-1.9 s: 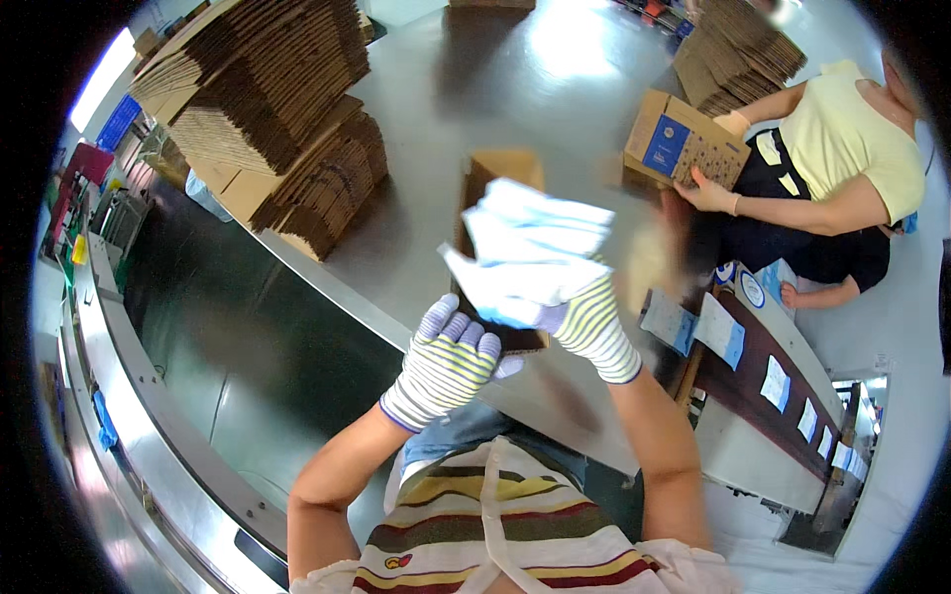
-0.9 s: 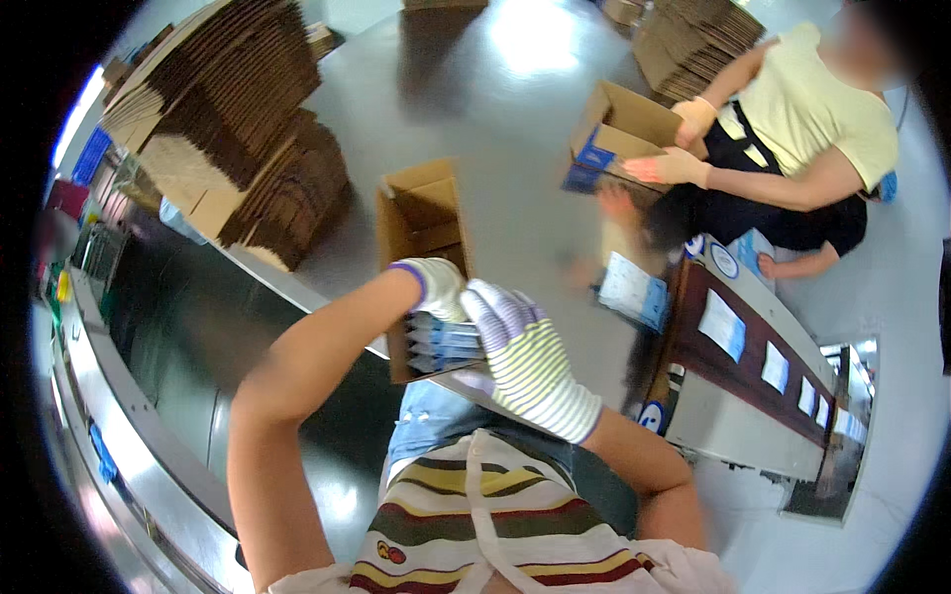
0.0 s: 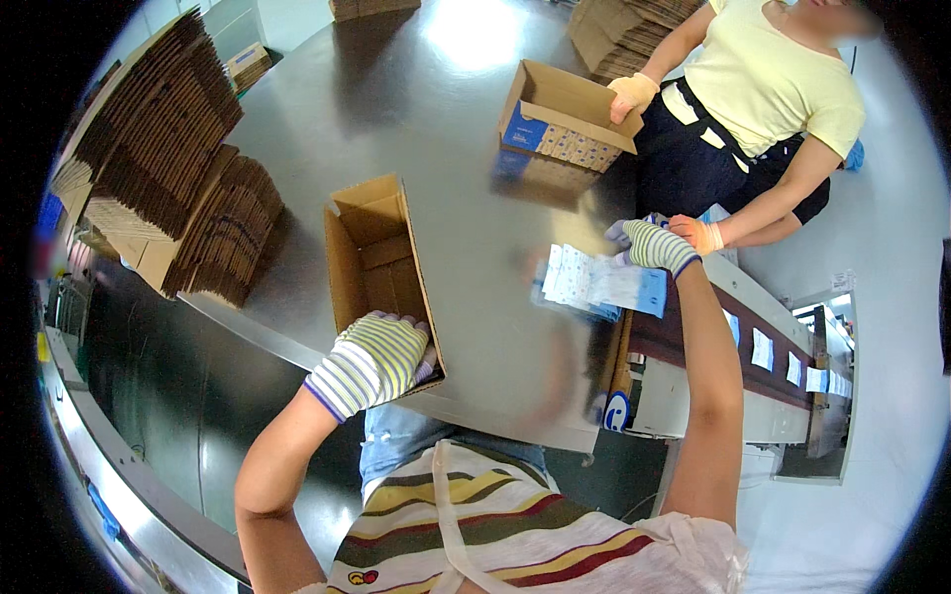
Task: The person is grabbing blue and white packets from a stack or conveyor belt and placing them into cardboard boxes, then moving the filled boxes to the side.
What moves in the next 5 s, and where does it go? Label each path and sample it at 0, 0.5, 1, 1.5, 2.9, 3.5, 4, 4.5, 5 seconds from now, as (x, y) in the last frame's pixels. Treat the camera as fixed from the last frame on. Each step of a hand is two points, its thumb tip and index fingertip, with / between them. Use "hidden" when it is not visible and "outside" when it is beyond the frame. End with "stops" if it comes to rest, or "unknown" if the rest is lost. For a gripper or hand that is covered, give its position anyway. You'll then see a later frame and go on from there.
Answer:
bunch of blue and white packets: (591, 282) (531, 354) (517, 270) (372, 263) (412, 353) (409, 353) (403, 357) stops
bunch of blue and white packets: hidden hidden hidden hidden (589, 282) (593, 281) (516, 366) (514, 359) (505, 388)
left hand: (432, 355)/(412, 338) (434, 354)/(414, 337) (445, 355)/(423, 342) (406, 335)/(416, 314) (418, 328)/(409, 301) stops
right hand: (613, 263)/(608, 237) (531, 376)/(540, 327) (491, 319)/(495, 275) (401, 293)/(407, 239) (707, 293)/(703, 278) (610, 290)/(604, 256) (525, 382)/(524, 341) (523, 387)/(517, 343) (508, 401)/(502, 383)

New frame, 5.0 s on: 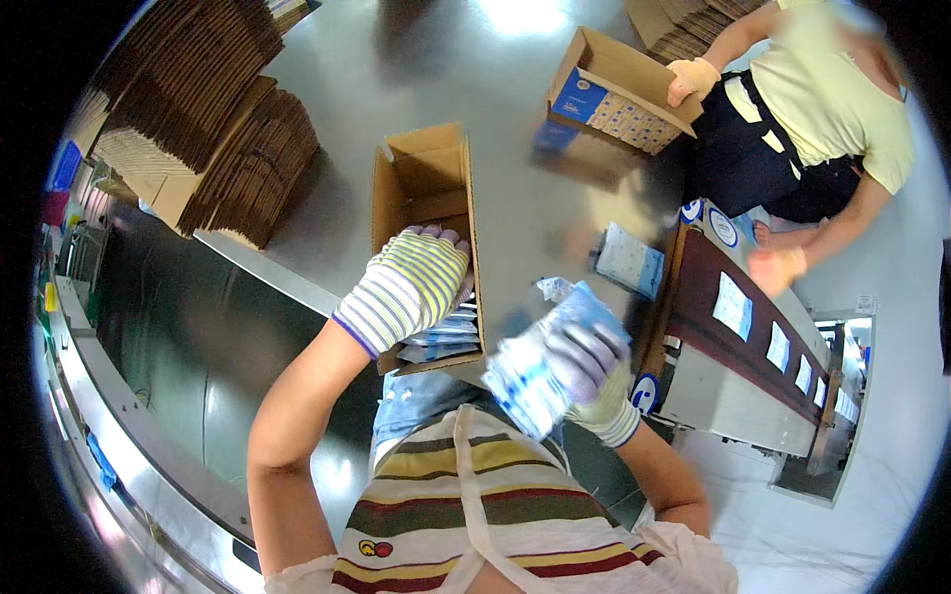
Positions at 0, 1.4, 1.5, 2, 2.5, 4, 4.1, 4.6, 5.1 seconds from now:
brown cardboard box with blue label: (428, 245) (445, 247) (449, 238) (430, 244) outside stops
brown cardboard box with blue label: hidden hidden hidden hidden hidden (457, 264) (431, 254) (418, 269) (401, 217)
bunch of blue and white packets: (440, 345) hidden hidden (440, 321) hidden hidden hidden hidden hidden
bunch of blue and white packets: (449, 318) hidden hidden (443, 270) hidden hidden hidden hidden hidden
bunch of blue and white packets: (553, 361) (444, 204) (444, 204) (453, 193) hidden hidden hidden hidden hidden
left hand: (462, 286)/(454, 251) (476, 302)/(470, 285) (480, 295)/(480, 273) (441, 209)/(442, 197) unknown
right hand: (547, 374)/(546, 355) (460, 393)/(449, 369) (462, 383)/(452, 363) (445, 364)/(439, 350) (412, 212)/(416, 167) (586, 212)/(603, 189) (551, 245)/(569, 192) (490, 249)/(486, 231) (560, 219)/(576, 174)

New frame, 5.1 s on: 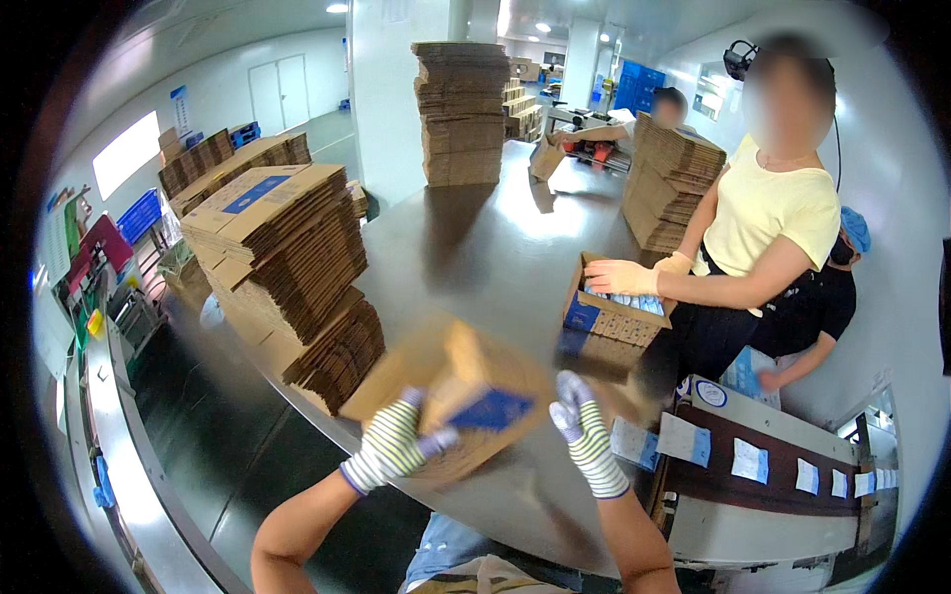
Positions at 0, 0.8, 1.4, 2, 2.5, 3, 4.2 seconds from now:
brown cardboard box with blue label: (450, 404) (462, 445) (495, 429) (485, 424) stops
left hand: (452, 435)/(431, 402) (373, 465)/(354, 398) (460, 512)/(455, 506) (477, 511)/(449, 502) (473, 502)/(451, 503) (471, 501)/(453, 502) (478, 505)/(449, 494)
right hand: (547, 407)/(561, 378) (443, 474)/(448, 448) (482, 466)/(484, 460) (473, 454)/(473, 449) (477, 456)/(476, 455) (477, 455)/(474, 455) (604, 428)/(609, 415)

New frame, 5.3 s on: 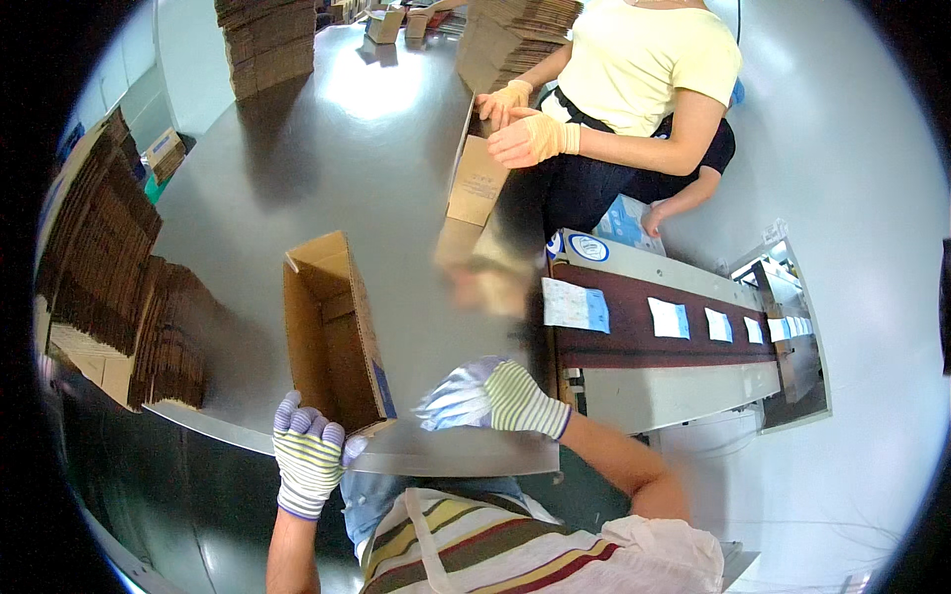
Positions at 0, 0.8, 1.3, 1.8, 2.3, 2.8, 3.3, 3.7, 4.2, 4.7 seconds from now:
brown cardboard box with blue label: (336, 336) (355, 324) (326, 357) (326, 357) (326, 357) (326, 357) (326, 357) (326, 357) (326, 357) (344, 345)
bunch of blue and white packets: (461, 396) (344, 366) (339, 405) (349, 436) hidden hidden hidden hidden (334, 443) (344, 431)
bunch of blue and white packets: hidden hidden (511, 317) (511, 317) (511, 317) (511, 315) (438, 320) (316, 353) (334, 394) (340, 403)
left hand: (364, 438)/(333, 438) (387, 438)/(365, 438) (339, 322)/(333, 316) (354, 396)/(352, 389) (376, 416)/(359, 407) (384, 407)/(364, 394) (391, 410)/(371, 395) (387, 397)/(387, 380) (344, 334)/(337, 330) (358, 372)/(345, 354)
right hand: (474, 414)/(465, 372) (374, 390)/(371, 325) (376, 409)/(356, 362) (369, 428)/(346, 388) (429, 375)/(430, 325) (531, 323)/(519, 294) (431, 358)/(421, 318) (343, 365)/(334, 326) (357, 471)/(342, 394) (365, 441)/(363, 423)

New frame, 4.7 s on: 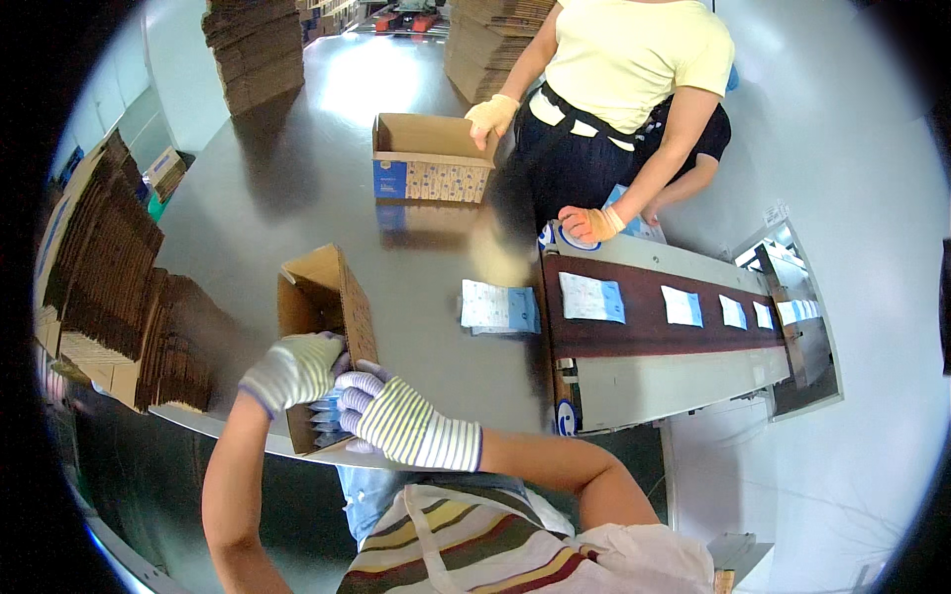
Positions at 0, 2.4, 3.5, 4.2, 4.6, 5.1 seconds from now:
brown cardboard box with blue label: (327, 345) (323, 349) (377, 346) (352, 206) (351, 62) (351, 62)
bunch of blue and white packets: (330, 428) (348, 427) (383, 433) hidden hidden hidden
bunch of blue and white packets: (498, 307) (441, 354) (316, 317) (316, 195) hidden hidden
left hand: (345, 372)/(334, 355) (354, 370)/(344, 346) (384, 376)/(376, 364) (269, 379)/(260, 341) (154, 348)/(148, 319) unknown
right hand: (352, 438)/(350, 420) (486, 335)/(466, 316) (346, 346)/(347, 251) (301, 235)/(305, 228) (336, 302)/(333, 268) (364, 363)/(364, 334)

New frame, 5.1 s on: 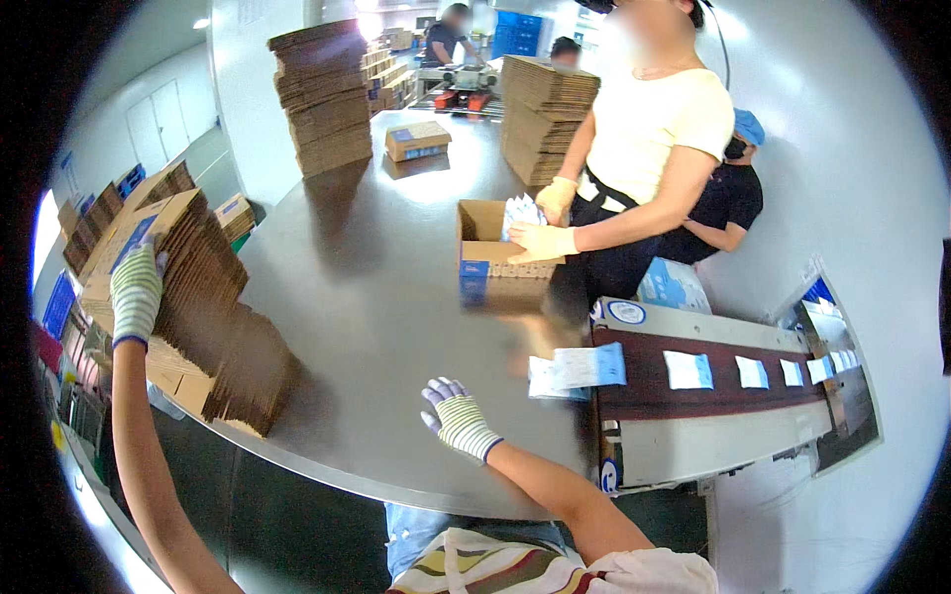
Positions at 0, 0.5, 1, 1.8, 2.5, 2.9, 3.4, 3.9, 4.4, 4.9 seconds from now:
brown cardboard box with blue label: (137, 238) (180, 207) (432, 375) (432, 448) stops
left hand: (150, 255)/(143, 238) (136, 282)/(144, 240) (291, 423)/(287, 398) (364, 446)/(365, 443) (407, 432)/(385, 439) (400, 431)/(381, 440) stops
right hand: (424, 415)/(426, 390) (425, 416)/(430, 390) (551, 331)/(539, 324) (468, 432)/(469, 388) (616, 351)/(613, 308) (743, 271)/(764, 251) (684, 305)/(711, 267) (599, 358)/(623, 307) (507, 450)/(509, 390) (478, 489)/(472, 433)

